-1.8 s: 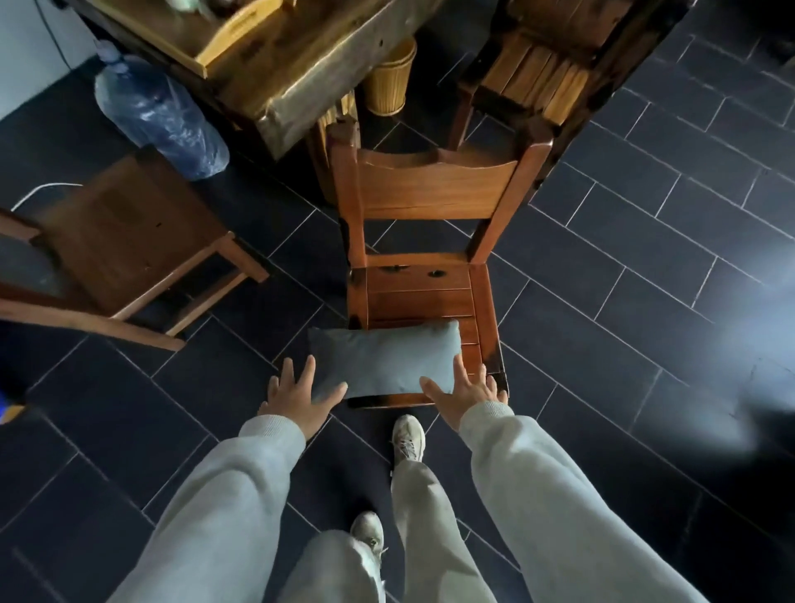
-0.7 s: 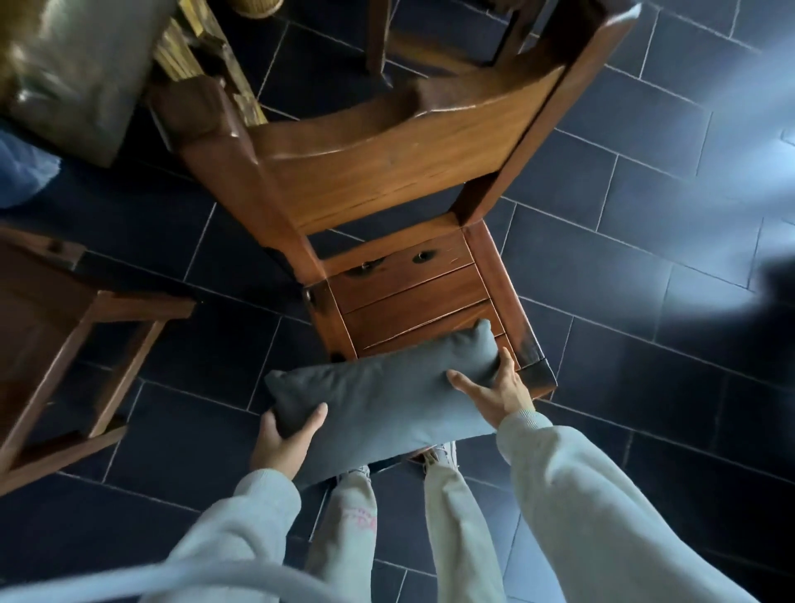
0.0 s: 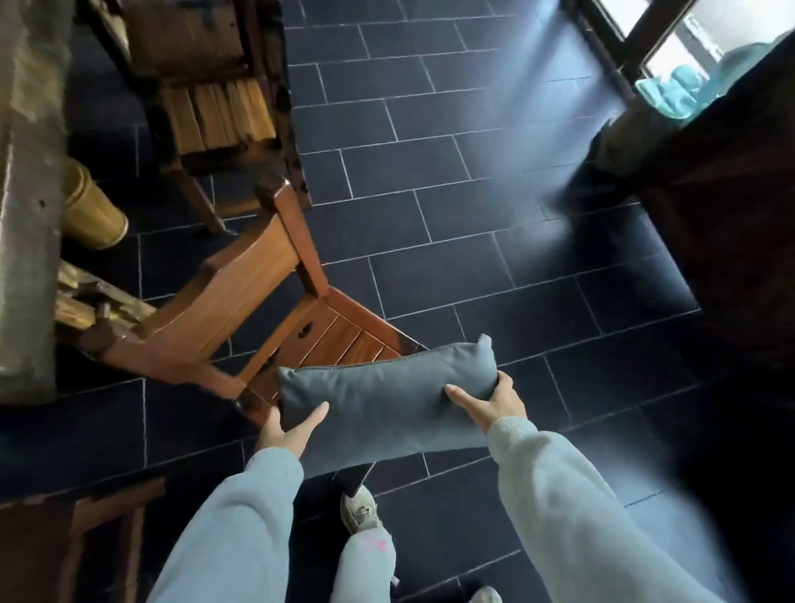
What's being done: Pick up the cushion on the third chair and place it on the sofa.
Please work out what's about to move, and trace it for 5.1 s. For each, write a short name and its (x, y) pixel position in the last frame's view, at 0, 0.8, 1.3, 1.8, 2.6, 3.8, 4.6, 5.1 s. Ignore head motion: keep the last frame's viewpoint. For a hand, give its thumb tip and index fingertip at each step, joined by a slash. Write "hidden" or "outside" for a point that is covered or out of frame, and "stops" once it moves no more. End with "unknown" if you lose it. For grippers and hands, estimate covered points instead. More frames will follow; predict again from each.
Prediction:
small gray rectangular cushion: (388, 405) outside outside outside outside outside outside outside
left hand: (326, 403)/(276, 403) outside outside outside outside outside outside outside
right hand: (446, 387)/(491, 373) outside outside outside outside outside outside outside

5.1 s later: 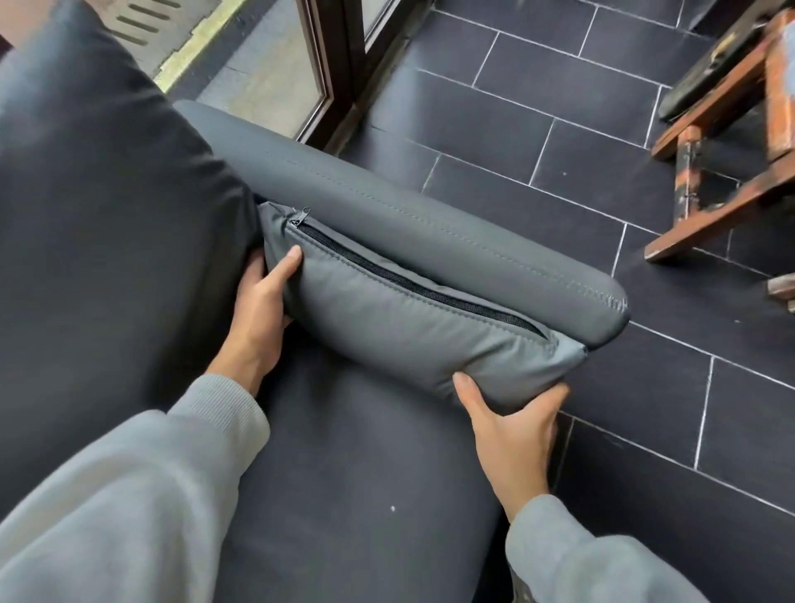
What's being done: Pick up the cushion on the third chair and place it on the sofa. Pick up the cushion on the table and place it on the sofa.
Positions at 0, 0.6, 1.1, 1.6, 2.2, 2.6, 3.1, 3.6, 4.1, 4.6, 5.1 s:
small gray rectangular cushion: (412, 317) (403, 302) (461, 314) (675, 272) (675, 272) hidden hidden hidden hidden hidden hidden
left hand: (303, 248)/(293, 227) (282, 231)/(273, 218) (292, 254)/(262, 248) (364, 302)/(291, 302) outside unknown
right hand: (458, 376)/(522, 377) (438, 362)/(516, 346) (460, 383)/(513, 364) (519, 407)/(585, 365) outside unknown

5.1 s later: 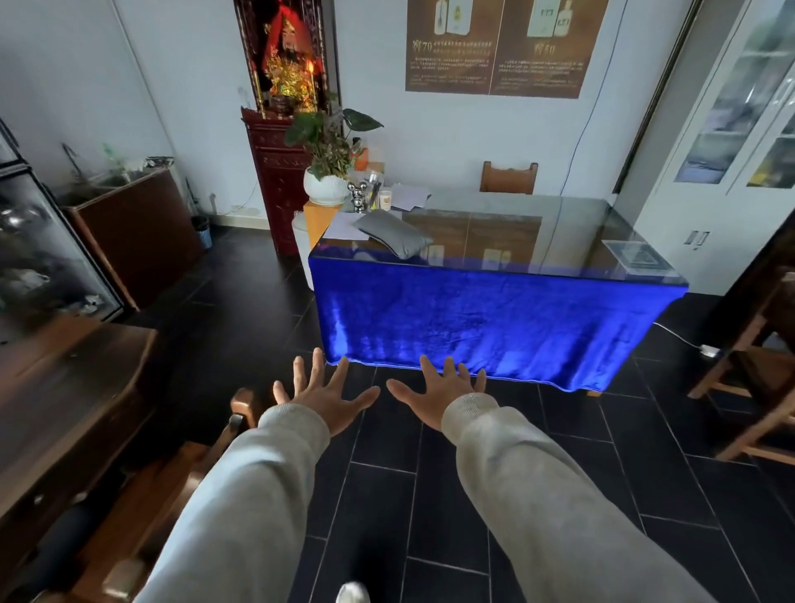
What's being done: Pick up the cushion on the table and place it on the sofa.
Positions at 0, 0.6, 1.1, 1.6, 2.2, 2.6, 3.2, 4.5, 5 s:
small gray rectangular cushion: (393, 234) (393, 234) (393, 234) (393, 234) (397, 232) (401, 236) (420, 225) (580, 360) (723, 507)
left hand: (375, 390)/(344, 357) (369, 268)/(348, 255) (379, 246)/(361, 239) (397, 223)/(382, 220) (377, 212)/(369, 212) (383, 206)/(373, 219) (405, 197)/(395, 209) (577, 317)/(588, 312) (737, 441)/(773, 443)
right hand: (390, 381)/(425, 356) (381, 272)/(410, 263) (395, 246)/(419, 245) (410, 227)/(427, 235) (410, 230)/(428, 249) (420, 233)/(436, 250) (439, 219)/(456, 236) (578, 358)/(595, 419) (715, 509)/outside

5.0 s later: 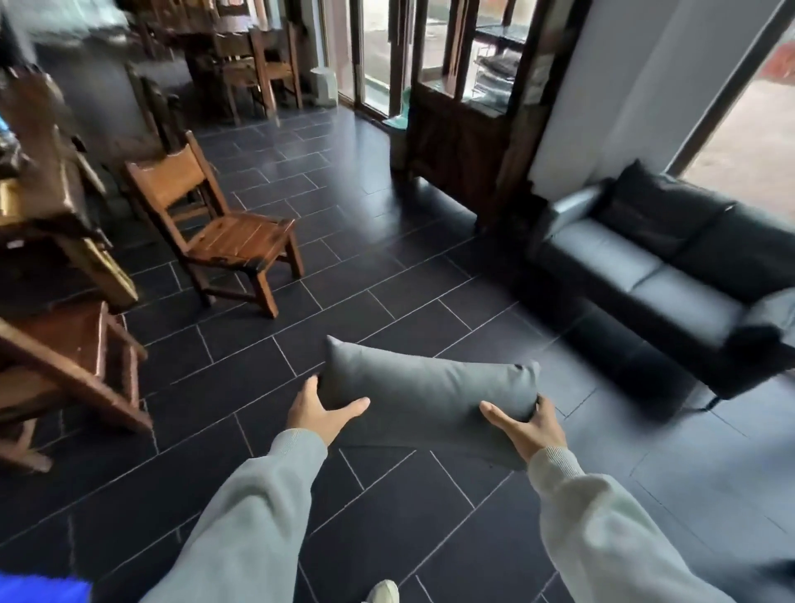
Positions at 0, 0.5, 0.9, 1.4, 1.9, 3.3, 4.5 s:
small gray rectangular cushion: (429, 400) (520, 326) (587, 272) (623, 233) (645, 199) (624, 194) (586, 212)
left hand: (365, 399)/(322, 375) (472, 309)/(440, 290) (549, 257)/(516, 240) (591, 219)/(560, 210) (616, 188)/(593, 180) (608, 196)/(585, 196) (583, 219)/(572, 212)
right hand: (482, 402)/(521, 389) (571, 329)/(603, 338) (636, 273)/(663, 283) (667, 231)/(694, 246) (682, 194)/(709, 210) (648, 190)/(658, 186) (604, 209)/(607, 202)

